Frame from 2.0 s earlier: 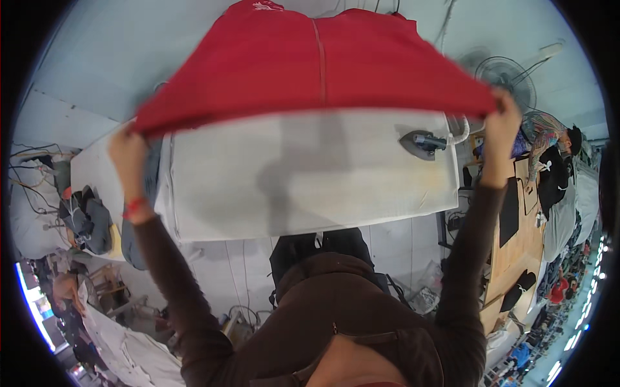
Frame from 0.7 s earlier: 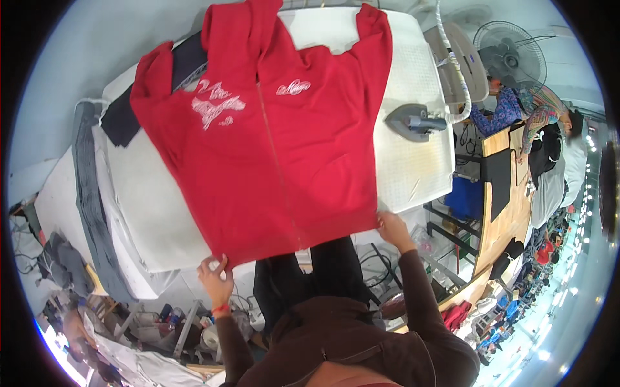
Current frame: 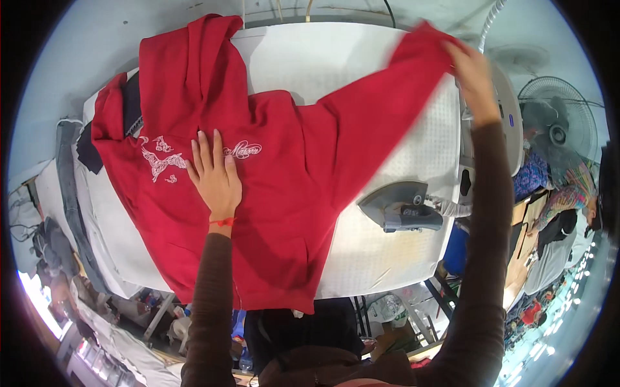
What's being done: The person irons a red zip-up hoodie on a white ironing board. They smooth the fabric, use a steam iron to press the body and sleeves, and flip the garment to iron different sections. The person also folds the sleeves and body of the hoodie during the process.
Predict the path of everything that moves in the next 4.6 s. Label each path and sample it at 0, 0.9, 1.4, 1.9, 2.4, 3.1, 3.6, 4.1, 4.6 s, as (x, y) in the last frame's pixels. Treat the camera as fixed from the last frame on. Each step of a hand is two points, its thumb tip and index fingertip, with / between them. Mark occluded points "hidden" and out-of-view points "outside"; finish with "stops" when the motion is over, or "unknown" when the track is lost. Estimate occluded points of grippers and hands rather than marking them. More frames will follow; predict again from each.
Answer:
red zip-up hoodie: (228, 189) (245, 177) (232, 191) (233, 195) (234, 201) (224, 199) (225, 199) (220, 196) (220, 192)
left hand: (237, 151)/(224, 127) (285, 85)/(279, 79) (305, 158)/(301, 145) (315, 303)/(317, 298) (333, 257)/(333, 234) (190, 249)/(195, 234) (181, 257)/(178, 248) (172, 263)/(164, 249) (316, 105)/(308, 96)
right hand: (459, 48)/(454, 46) (529, 213)/(531, 219) (545, 202)/(548, 193) (568, 159)/(567, 152) (573, 178)/(577, 163) (300, 201)/(274, 186) (327, 115)/(334, 111) (292, 141)/(300, 128) (321, 236)/(322, 228)

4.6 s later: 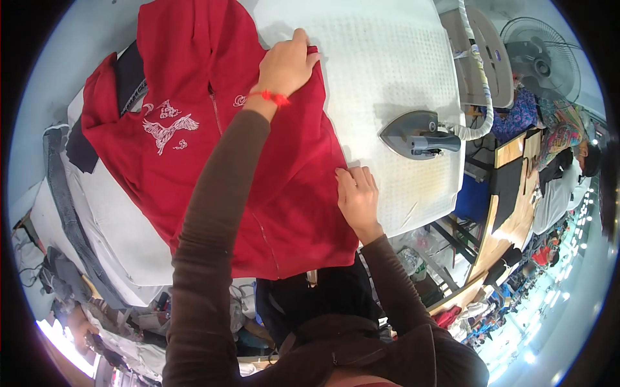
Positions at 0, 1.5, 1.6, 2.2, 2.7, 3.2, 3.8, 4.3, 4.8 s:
red zip-up hoodie: (228, 155) (245, 157) (247, 159) (247, 157) (239, 159) stops
left hand: (314, 51)/(304, 44) (188, 255)/(188, 253) (192, 258)/(195, 257) (207, 258)/(204, 262) (216, 260)/(193, 255) (217, 240)/(191, 231) (209, 273)/(207, 276) (204, 273)/(193, 271) (94, 173)/(84, 171)
right hand: (341, 180)/(341, 170) (342, 153)/(340, 146) (343, 154)/(341, 149) (343, 155)/(342, 149) (276, 126)/(272, 94) (277, 129)/(274, 96) (275, 129)/(271, 97) (282, 126)/(278, 95) (280, 128)/(277, 96)

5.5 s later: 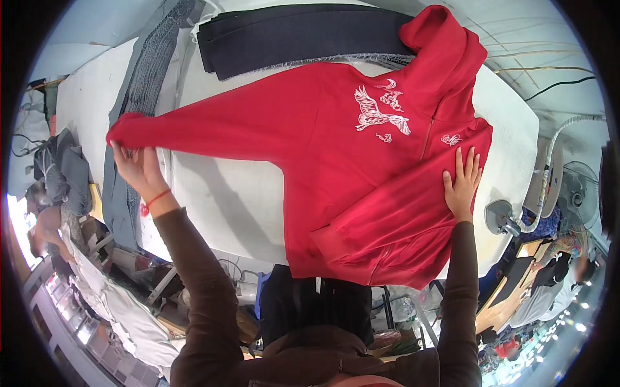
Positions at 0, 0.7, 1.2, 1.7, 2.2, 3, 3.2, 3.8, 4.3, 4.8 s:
left hand: (113, 140)/(118, 128) (359, 75)/(352, 79) (348, 78)/(324, 74) (344, 71)/(324, 70) (338, 68)/(316, 65) (335, 68)/(323, 62) (348, 133)/(350, 115) (328, 180)/(341, 162) (375, 126)/(369, 97) (376, 124)/(379, 93)
right hand: (445, 170)/(458, 148) (366, 286)/(375, 226) (449, 261)/(450, 256) (463, 217)/(455, 223) (441, 244)/(450, 240) (453, 238)/(481, 230) (453, 241)/(479, 229) (454, 242)/(477, 228) (435, 213)/(456, 199) (418, 210)/(439, 192)

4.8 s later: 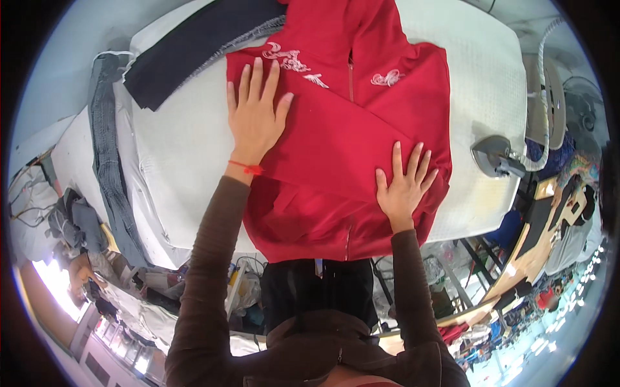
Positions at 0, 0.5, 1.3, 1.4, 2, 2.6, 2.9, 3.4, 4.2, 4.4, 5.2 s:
red zip-up hoodie: (344, 126) (344, 126) (344, 126) (344, 126) (337, 129) (320, 135) (295, 132) (325, 126) (337, 130) (337, 130) (338, 135)
steam iron: (497, 157) (497, 157) (491, 157) (494, 155) (313, 128) (274, 101) (269, 93) (264, 118) (375, 168) (360, 136) (323, 188)
left hand: (286, 93)/(274, 62) (343, 139)/(329, 106) (436, 218)/(426, 193) (438, 219)/(428, 194) (394, 232)/(392, 224) (243, 196)/(237, 191) (211, 103)/(214, 100) (240, 55)/(234, 58) (230, 82)/(219, 81) (251, 168)/(238, 162) (234, 182)/(231, 180)
right hand: (379, 167)/(398, 141) (397, 184)/(409, 160) (500, 165)/(502, 157) (501, 163)/(504, 156) (310, 127)/(334, 118) (258, 93)/(291, 86) (251, 82)/(285, 79) (248, 113)/(280, 110) (367, 167)/(390, 169) (350, 130)/(376, 131) (307, 200)/(334, 193)

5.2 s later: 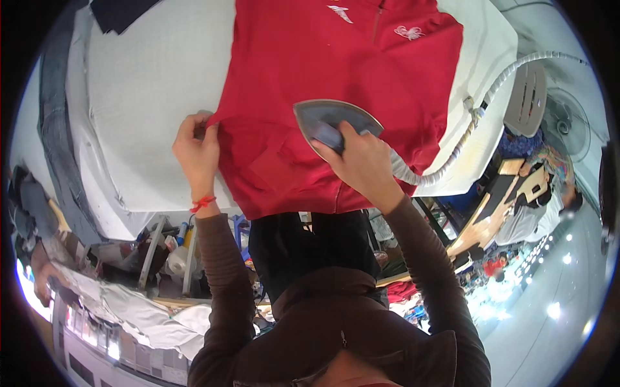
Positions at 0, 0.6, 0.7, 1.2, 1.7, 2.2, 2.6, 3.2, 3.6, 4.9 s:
red zip-up hoodie: (344, 77) (321, 78) (321, 80) (350, 80) (350, 80) (350, 80) (350, 80) (350, 80) (339, 80) (325, 68)
steam iron: (334, 129) (384, 145) (402, 161) (467, 178) (448, 135) (412, 87) (463, 79) (446, 149) (468, 132) (464, 121)
left hand: (214, 120)/(210, 117) (194, 120)/(191, 115) (192, 122)/(188, 113) (423, 155)/(428, 142) (329, 109)/(324, 90) (277, 75)/(261, 51) (386, 181)/(387, 181) (357, 168)/(354, 160) (419, 163)/(423, 156) (88, 186)/(88, 192)
right hand: (313, 142)/(341, 137) (362, 155)/(383, 155) (386, 171)/(403, 170) (471, 180)/(474, 182) (447, 143)/(456, 144) (409, 77)/(424, 89) (472, 69)/(475, 81) (450, 145)/(456, 153) (486, 129)/(479, 133) (484, 107)/(478, 127)

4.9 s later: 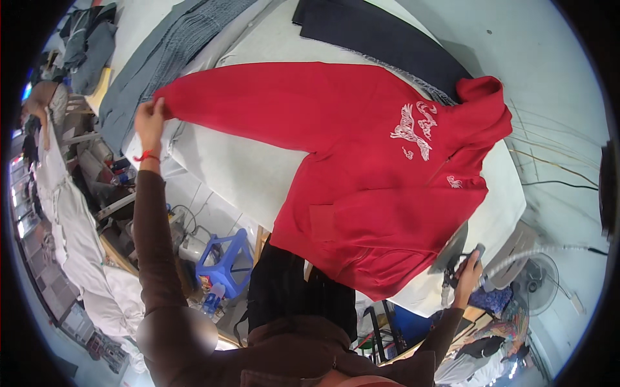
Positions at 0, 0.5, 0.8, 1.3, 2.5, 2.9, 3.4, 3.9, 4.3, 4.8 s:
red zip-up hoodie: (387, 174) (398, 181) (396, 184) (392, 183) (396, 188) stops
steam iron: (459, 257) (387, 225) (376, 219) (368, 205) (475, 211) (421, 202) (422, 244) (399, 229) (340, 223) (328, 220)
left hand: (161, 98)/(154, 102) (330, 215)/(323, 206) (326, 213)/(324, 206) (315, 227)/(323, 201) (307, 224)/(311, 195) (304, 225)/(309, 195) (304, 224)/(308, 196) (309, 226)/(311, 201) (296, 229)/(292, 210) (217, 217)/(207, 206)
right hand: (478, 251)/(467, 265) (392, 228)/(402, 231) (362, 221)/(379, 227) (348, 210)/(367, 217) (493, 198)/(483, 213) (417, 195)/(420, 209) (420, 241)/(426, 253) (394, 229)/(406, 234) (328, 224)/(347, 225) (305, 225)/(328, 230)

